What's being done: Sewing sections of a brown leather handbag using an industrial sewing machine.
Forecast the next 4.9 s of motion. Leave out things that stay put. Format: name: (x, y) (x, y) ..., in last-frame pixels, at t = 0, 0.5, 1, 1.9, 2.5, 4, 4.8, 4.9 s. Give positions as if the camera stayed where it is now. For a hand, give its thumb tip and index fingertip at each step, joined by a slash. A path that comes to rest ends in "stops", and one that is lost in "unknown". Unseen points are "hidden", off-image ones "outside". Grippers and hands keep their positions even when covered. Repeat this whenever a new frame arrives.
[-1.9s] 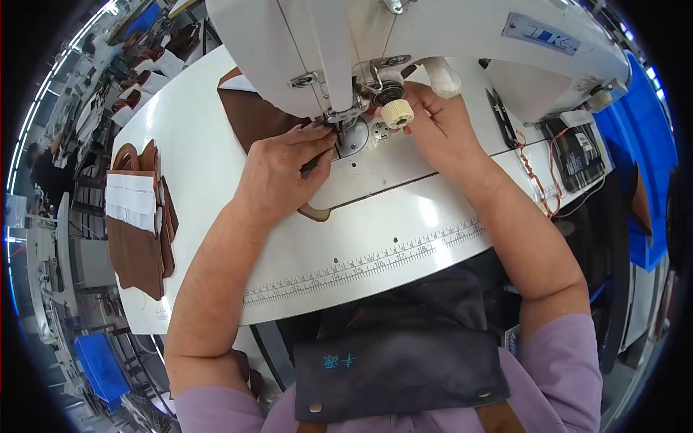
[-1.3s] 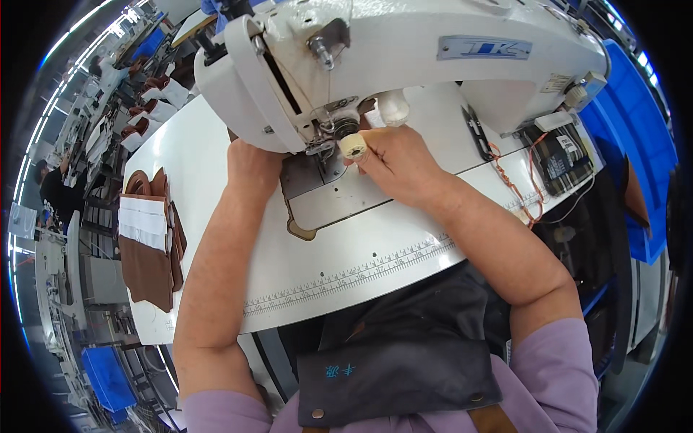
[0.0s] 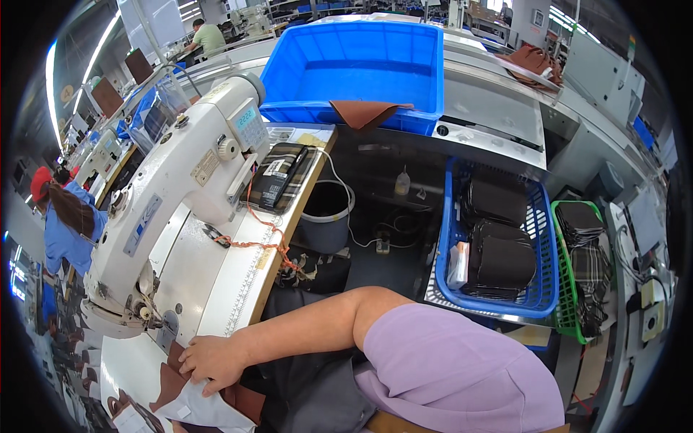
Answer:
brown handbag panel with white lining and handle: (206, 407) (216, 406) (220, 402) (243, 413) (238, 415) (238, 422) stops
left hand: (185, 410)/(181, 412) (177, 397)/(183, 400) (175, 383)/(167, 385) (202, 407)/(195, 402) (212, 408)/(203, 410) (220, 424)/(218, 430) (218, 423)/(200, 418) (220, 425)/(203, 418)
right hand: (210, 395)/(199, 384) (217, 395)/(201, 386) (222, 393)/(211, 385) (209, 407)/(198, 395) (216, 401)/(203, 397) (219, 407)/(218, 399) (216, 406)/(210, 397) (217, 406)/(211, 398)

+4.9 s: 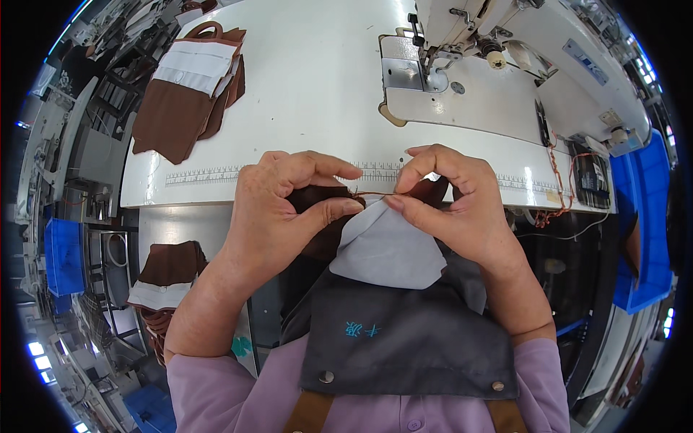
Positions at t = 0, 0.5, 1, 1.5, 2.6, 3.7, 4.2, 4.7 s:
brown handbag panel with white lining and handle: (379, 240) (381, 236) (438, 181) (436, 141) (445, 135) (434, 136) (419, 151) (418, 150)
left hand: (347, 209)/(344, 177) (352, 206)/(346, 197) (420, 111)/(415, 109) (410, 117)/(424, 102) (407, 109)/(430, 93) (407, 107)/(432, 89) (414, 107)/(431, 88) (415, 105)/(433, 89)
right hand: (395, 200)/(406, 189) (398, 196)/(402, 188) (457, 117)/(460, 118) (441, 101)/(444, 97) (447, 95)/(454, 94) (446, 93)/(451, 88) (451, 90)/(458, 93) (452, 89)/(458, 91)

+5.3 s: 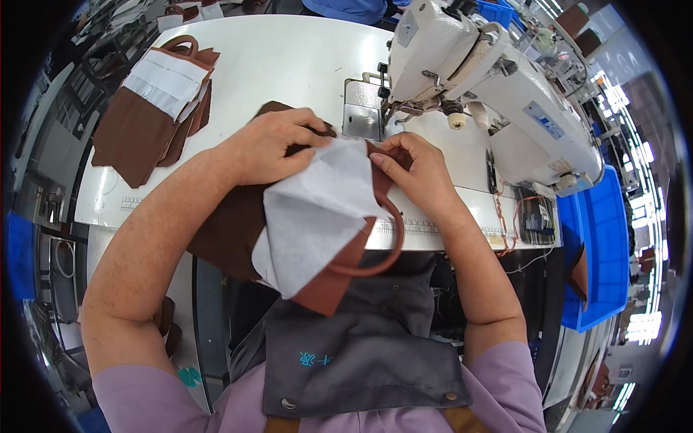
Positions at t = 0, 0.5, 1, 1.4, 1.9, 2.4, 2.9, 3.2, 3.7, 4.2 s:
brown handbag panel with white lining and handle: (298, 211) (294, 222) (360, 234) stops
thin sewing thread: hidden (374, 150) (379, 115) (384, 97) (359, 122) (388, 95) (385, 114) (379, 133) (402, 142) (401, 107)
left hand: (305, 153)/(323, 143) (273, 169)/(295, 158) (348, 107)/(342, 103) (386, 82)/(369, 81) (360, 139)/(356, 134) (404, 87)/(378, 77) (392, 158)/(398, 157) (390, 136)/(392, 139) (412, 262)/(416, 248) (399, 104)/(392, 99)
right hand: (375, 158)/(384, 154) (375, 168)/(379, 165) (396, 144)/(400, 145) (392, 142)/(398, 145) (387, 142)/(393, 143) (390, 144)/(394, 144) (389, 146)/(394, 147) (388, 147)/(392, 145) (405, 153)/(386, 158) (402, 110)/(397, 119)

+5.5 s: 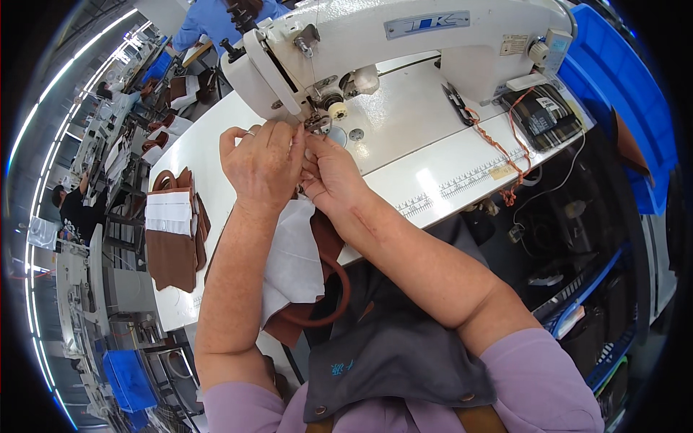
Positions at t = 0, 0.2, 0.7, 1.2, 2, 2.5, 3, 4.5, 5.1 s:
black thread snips on orange cord: (457, 104) (457, 104) (457, 104) (457, 104) (457, 104) (457, 104) (457, 104) (383, 177) (401, 120)
thin sewing thread: (304, 128) (298, 131) (351, 119) (326, 155) (340, 164) (370, 168) (381, 206) (352, 184) (317, 144)
left hand: (299, 127)/(287, 137) (293, 135)/(282, 144) (312, 155)/(319, 138) (325, 170)/(327, 154) (342, 186)/(344, 181) (398, 214)/(397, 209) (380, 217)/(382, 213) (347, 190)/(342, 189) (307, 150)/(306, 149)
right hand: (303, 131)/(304, 138) (299, 129)/(300, 136) (371, 110)/(371, 122) (333, 158)/(335, 159) (325, 136)/(336, 144) (373, 156)/(381, 158) (455, 171)/(462, 171) (375, 195)/(376, 169) (399, 141)/(400, 120)

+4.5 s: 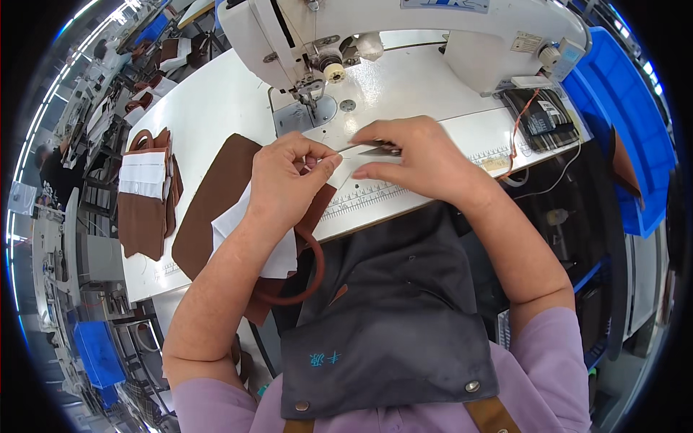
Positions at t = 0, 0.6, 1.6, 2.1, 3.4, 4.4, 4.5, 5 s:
black thread snips on orange cord: (376, 149) (402, 97) (404, 101) (403, 100) (427, 101) stops
thin sewing thread: (340, 155) (308, 110) (307, 101) (306, 99) (315, 100) (346, 129) (343, 127) (298, 121)
left hand: (333, 160)/(329, 159) (296, 115)/(295, 114) (300, 107)/(296, 106) (299, 107)/(294, 105) (303, 101)/(299, 103) (339, 133)/(340, 124) (334, 135)/(331, 129) (297, 121)/(292, 119)
right hand: (363, 169)/(367, 142) (394, 118)/(398, 97) (394, 108)/(398, 92) (394, 107)/(398, 92) (345, 122)/(332, 106) (356, 132)/(357, 131) (353, 131)/(353, 131) (380, 119)/(386, 115)

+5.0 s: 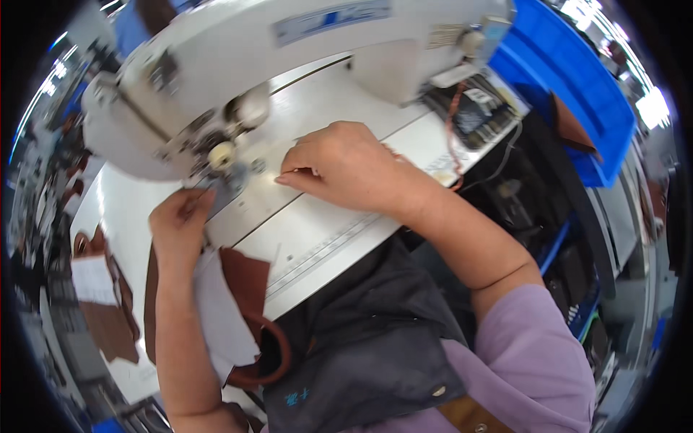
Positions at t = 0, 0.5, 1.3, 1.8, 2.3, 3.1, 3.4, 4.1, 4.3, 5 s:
small blue needle threader: hidden hidden hidden hidden hidden hidden hidden (313, 161) (278, 164) (258, 162)
thin sewing thread: (217, 193) (243, 196) (236, 192) (268, 208) (255, 201) (240, 214) (243, 215) (247, 207) stops
left hand: (215, 193)/(210, 191) (241, 208)/(238, 199) (229, 200)/(226, 196) (261, 223)/(262, 217) (240, 207)/(239, 199) (224, 203)/(222, 200) (226, 203)/(224, 200) (230, 195)/(230, 187) (224, 193)/(226, 182) (223, 193)/(225, 179)
right hand: (296, 173)/(303, 165) (470, 87)/(470, 81) (460, 87)/(469, 85) (469, 86)/(476, 83) (453, 94)/(456, 91) (452, 84)/(456, 81) (474, 82)/(478, 88) (309, 167)/(318, 164) (280, 174)/(289, 170) (258, 171)/(259, 162)

